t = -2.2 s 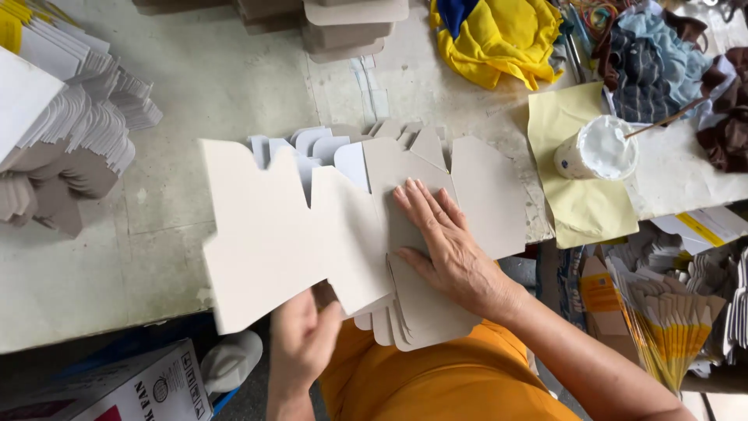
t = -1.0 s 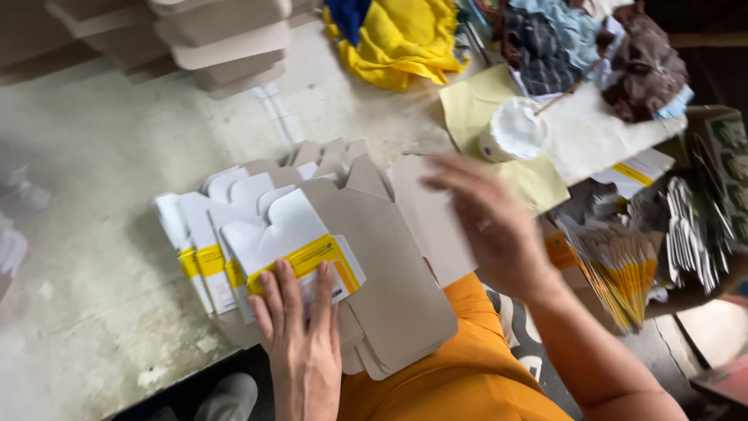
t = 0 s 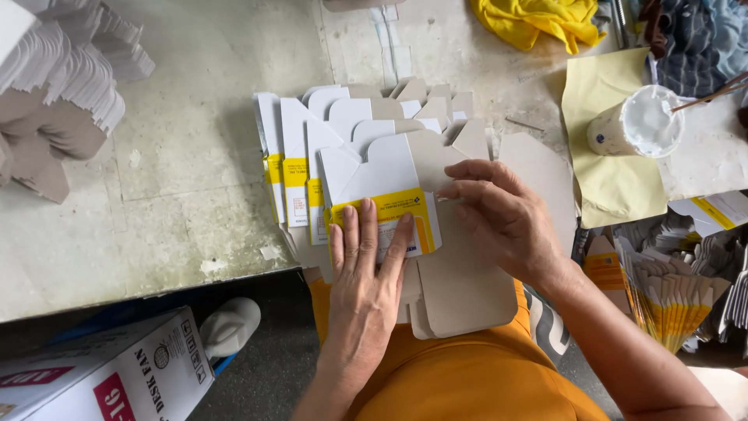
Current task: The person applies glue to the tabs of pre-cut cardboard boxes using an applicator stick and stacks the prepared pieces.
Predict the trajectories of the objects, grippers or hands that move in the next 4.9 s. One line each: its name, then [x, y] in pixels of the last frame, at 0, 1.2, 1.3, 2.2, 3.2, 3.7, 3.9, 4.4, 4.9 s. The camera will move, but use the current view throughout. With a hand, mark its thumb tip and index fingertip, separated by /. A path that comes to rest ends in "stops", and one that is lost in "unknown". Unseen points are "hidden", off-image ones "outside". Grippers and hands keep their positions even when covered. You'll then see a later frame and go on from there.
white and yellow cardboard box blank: [430, 222] [431, 224] [430, 224] [422, 220] [419, 220] [417, 218] [416, 214] [418, 226] hidden
white and yellow cardboard box blank: hidden hidden hidden hidden hidden hidden hidden [417, 67] [403, 224]
left hand: [398, 264]/[403, 216] [404, 263]/[404, 219] [403, 263]/[403, 218] [405, 258]/[399, 217] [408, 264]/[426, 224] [405, 256]/[423, 219] [405, 253]/[426, 220] [404, 262]/[428, 228] [389, 273]/[385, 269]
right hand: [460, 208]/[447, 190] [472, 257]/[441, 252] [474, 247]/[438, 236] [509, 257]/[591, 126] unknown

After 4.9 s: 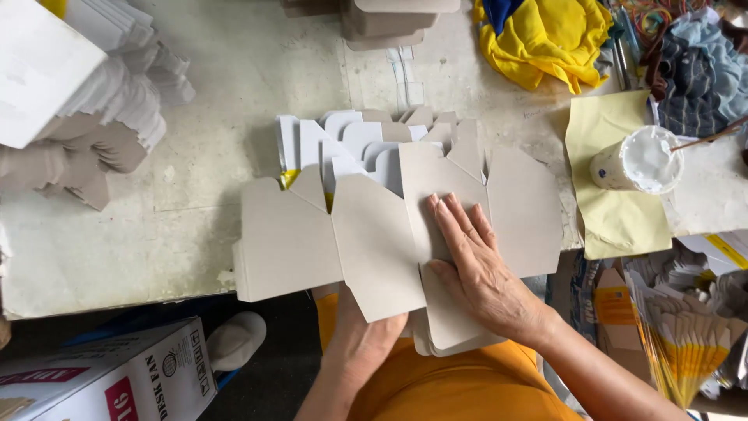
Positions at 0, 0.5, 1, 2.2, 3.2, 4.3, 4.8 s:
white and yellow cardboard box blank: [407, 234] [431, 231] [434, 229] [442, 248] [440, 245] stops
left hand: [394, 283]/[390, 279] [370, 263]/[362, 211] [408, 266]/[396, 220] [421, 285]/[407, 241] [423, 287]/[404, 237] [418, 280]/[401, 234] [409, 277]/[407, 230]
right hand: [434, 265]/[439, 200] [438, 251]/[471, 180] [457, 249]/[484, 185] [520, 224]/[518, 187] [473, 278]/[451, 261] [557, 257]/[555, 232] [461, 278]/[506, 188]

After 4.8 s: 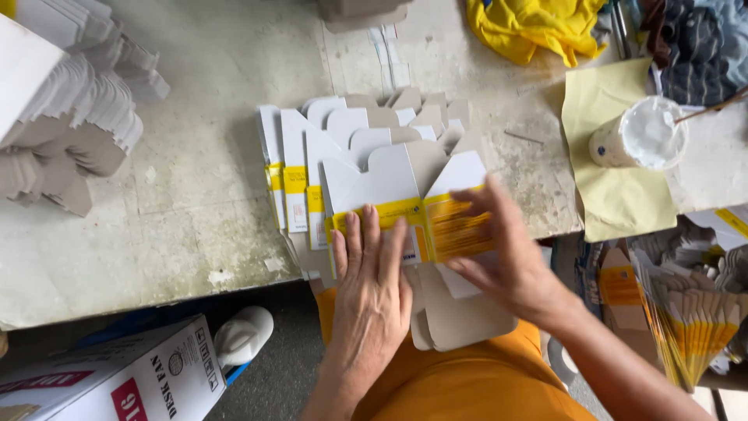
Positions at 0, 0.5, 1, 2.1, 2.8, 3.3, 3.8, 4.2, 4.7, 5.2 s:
white and yellow cardboard box blank: [425, 230] [421, 227] [423, 223] [426, 231] [420, 229] [444, 309] hidden hidden hidden hidden
white and yellow cardboard box blank: hidden hidden hidden hidden hidden [395, 201] [403, 222] [445, 230] [430, 227] [434, 238]
left hand: [402, 267]/[396, 218] [407, 268]/[429, 228] [409, 271]/[431, 232] [405, 269]/[431, 229] [408, 266]/[429, 232] [399, 275]/[424, 239] [396, 277]/[391, 270] [383, 266]/[366, 217] [403, 261]/[384, 213] [406, 274]/[402, 232]
right hand: [456, 265]/[499, 169] [552, 355]/[573, 317] [586, 383]/[610, 359] [579, 213]/[636, 155] unknown

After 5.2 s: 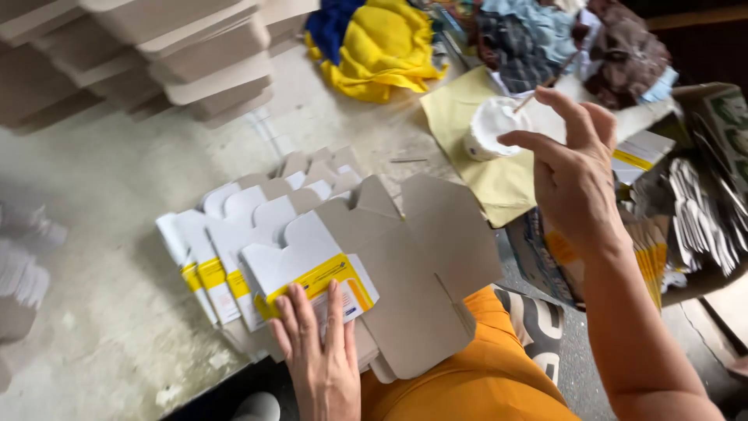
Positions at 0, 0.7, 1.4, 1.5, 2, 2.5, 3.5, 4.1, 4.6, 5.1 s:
white and yellow cardboard box blank: [365, 281] [363, 278] [362, 279] [360, 277] [361, 277] [359, 278] [346, 276] [350, 281] [346, 276] [353, 279]
yellow and blue cloth bundle: [374, 44] [374, 44] [374, 44] [374, 44] [374, 44] [374, 44] [374, 44] [376, 80] [388, 100] [356, 196]
left hand: [352, 324]/[332, 286] [355, 321]/[330, 283] [360, 320]/[331, 284] [360, 320]/[331, 284] [359, 320]/[330, 284] [359, 319]/[330, 283] [349, 317]/[329, 282] [377, 310]/[349, 285] [374, 308]/[347, 281] [377, 310]/[297, 281]
right hand: [543, 153]/[508, 141] [381, 260]/[366, 249] [382, 257]/[355, 252] [378, 254]/[353, 252] [407, 291]/[379, 294] [405, 277]/[371, 278] [372, 270]/[345, 235] [375, 64]/[377, 58] [395, 117]/[381, 108] [378, 254]/[322, 215]

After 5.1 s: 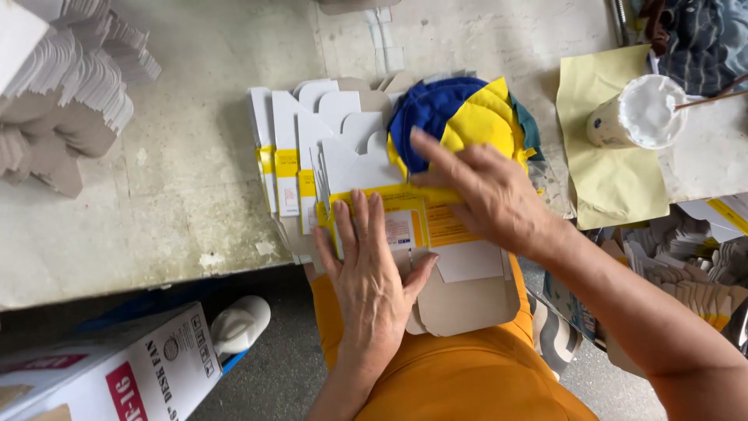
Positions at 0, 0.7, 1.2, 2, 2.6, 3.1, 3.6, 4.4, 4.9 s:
white and yellow cardboard box blank: [424, 220] [414, 224] [419, 212] [405, 210] [414, 216] [413, 216] [410, 215] hidden hidden
white and yellow cardboard box blank: hidden hidden hidden hidden hidden hidden outside [386, 211] [388, 201]
yellow and blue cloth bundle: [459, 134] [463, 131] [503, 34] stops
left hand: [434, 260]/[370, 201] [433, 254]/[365, 197] [428, 254]/[383, 198] [390, 248]/[419, 206] [393, 255]/[416, 207] [393, 247]/[420, 210] [390, 247]/[416, 210] [202, 312]/[181, 286] unknown
right hand: [455, 205]/[422, 140] [472, 196]/[432, 180] [469, 203]/[513, 136] [472, 181]/[517, 114] [572, 150]/[682, 79] unknown

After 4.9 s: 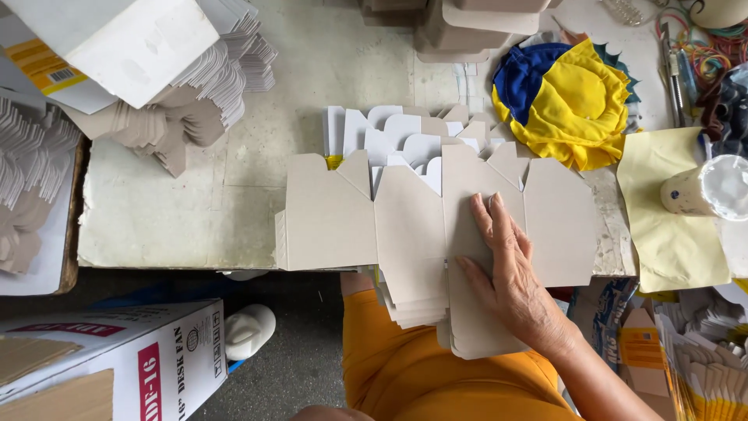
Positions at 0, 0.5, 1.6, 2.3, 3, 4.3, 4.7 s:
white and yellow cardboard box blank: [444, 225] [446, 221] [470, 231] [456, 259] [464, 242] [462, 239] [457, 238]
right hand: [461, 263]/[496, 197] [462, 261]/[497, 195] [493, 258]/[519, 196] [741, 244]/[734, 216] [498, 239]/[471, 219] [516, 266]/[581, 176] [475, 255]/[480, 206]

